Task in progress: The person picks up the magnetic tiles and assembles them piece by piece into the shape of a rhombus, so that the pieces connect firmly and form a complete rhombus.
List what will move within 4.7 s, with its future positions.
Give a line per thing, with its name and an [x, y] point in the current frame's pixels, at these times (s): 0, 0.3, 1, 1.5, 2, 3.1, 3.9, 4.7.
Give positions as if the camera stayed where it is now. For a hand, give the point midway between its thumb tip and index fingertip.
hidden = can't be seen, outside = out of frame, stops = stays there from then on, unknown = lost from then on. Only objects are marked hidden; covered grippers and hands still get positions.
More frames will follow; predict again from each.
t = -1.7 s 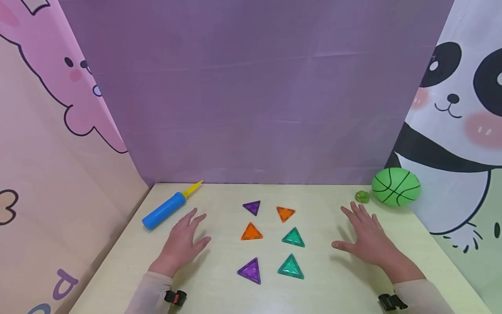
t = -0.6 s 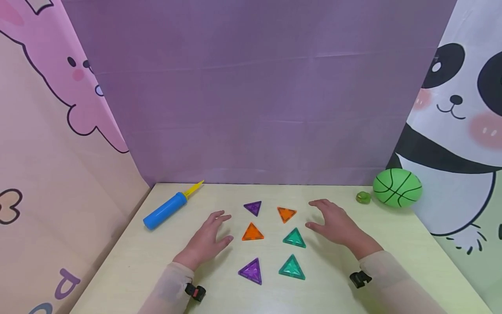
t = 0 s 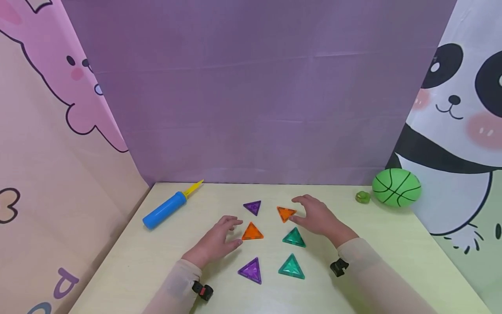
orange triangular magnetic tile: [252, 233] [252, 233] [251, 232] [245, 229] [244, 229] [239, 227] stops
left hand: [252, 228] [255, 233] [255, 240] [251, 238] [250, 237] [247, 235] stops
right hand: [300, 207] [294, 205] [286, 205] [282, 203] [276, 203] [266, 203] stops

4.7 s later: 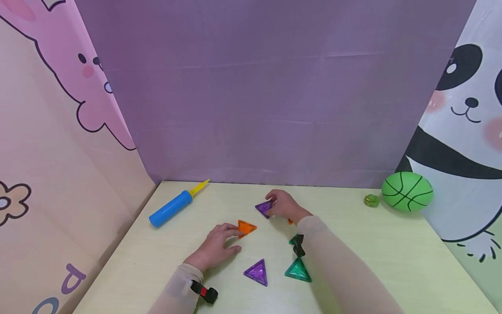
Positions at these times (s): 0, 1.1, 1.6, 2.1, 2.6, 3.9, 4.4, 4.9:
purple triangular magnetic tile: [265, 208] [270, 206] [267, 206] [264, 212] [262, 219] [261, 224] stops
orange triangular magnetic tile: [246, 229] [247, 229] [249, 230] [250, 230] [252, 232] [256, 233] [257, 234] [261, 237]
right hand: [275, 204] [280, 203] [277, 204] [275, 209] [274, 216] [274, 226] [276, 231] [282, 232]

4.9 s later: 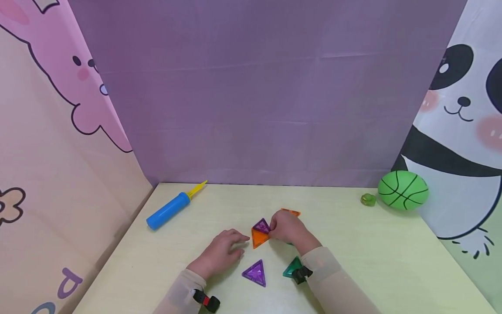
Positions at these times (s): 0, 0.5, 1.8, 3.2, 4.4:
purple triangular magnetic tile: [256, 273] [256, 273] [256, 273] [250, 259] [241, 245]
left hand: [257, 241] [263, 253] [271, 266] [262, 250] [249, 233]

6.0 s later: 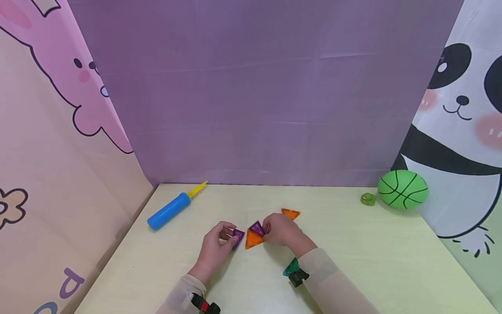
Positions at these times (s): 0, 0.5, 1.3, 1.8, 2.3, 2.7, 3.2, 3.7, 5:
purple triangular magnetic tile: [257, 229] [252, 233] [249, 234] [248, 235] [248, 235] [247, 237] [246, 236] [246, 236] hidden
left hand: [247, 229] [248, 231] [252, 234] [253, 235] [253, 235] [253, 235] [254, 236] [253, 236] [271, 245]
right hand: [273, 234] [270, 236] [267, 238] [266, 239] [266, 239] [266, 239] [265, 238] [265, 237] [289, 230]

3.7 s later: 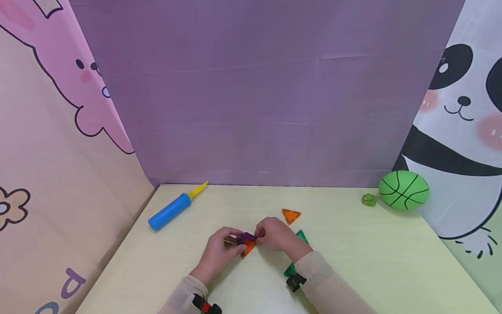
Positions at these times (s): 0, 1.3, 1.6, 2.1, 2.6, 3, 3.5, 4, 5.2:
left hand: [254, 237] [272, 245] [285, 261] [298, 278] [301, 285] [300, 285] [299, 284] [297, 280] [295, 278]
right hand: [265, 237] [290, 230] [299, 235] [306, 241] [312, 240] [313, 241] [314, 241] [313, 236] [309, 238]

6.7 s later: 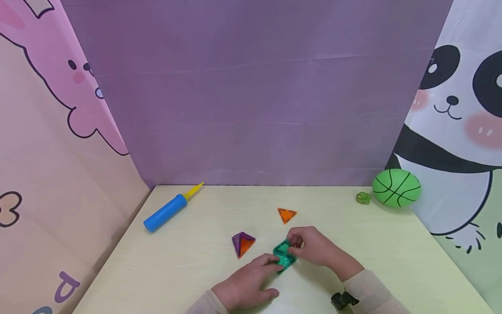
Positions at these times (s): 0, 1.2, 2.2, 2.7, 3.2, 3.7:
green triangular magnetic tile: [284, 249] [283, 252] [284, 260] stops
right hand: [295, 245] [292, 246] [297, 229] [302, 220] [305, 216] [301, 211]

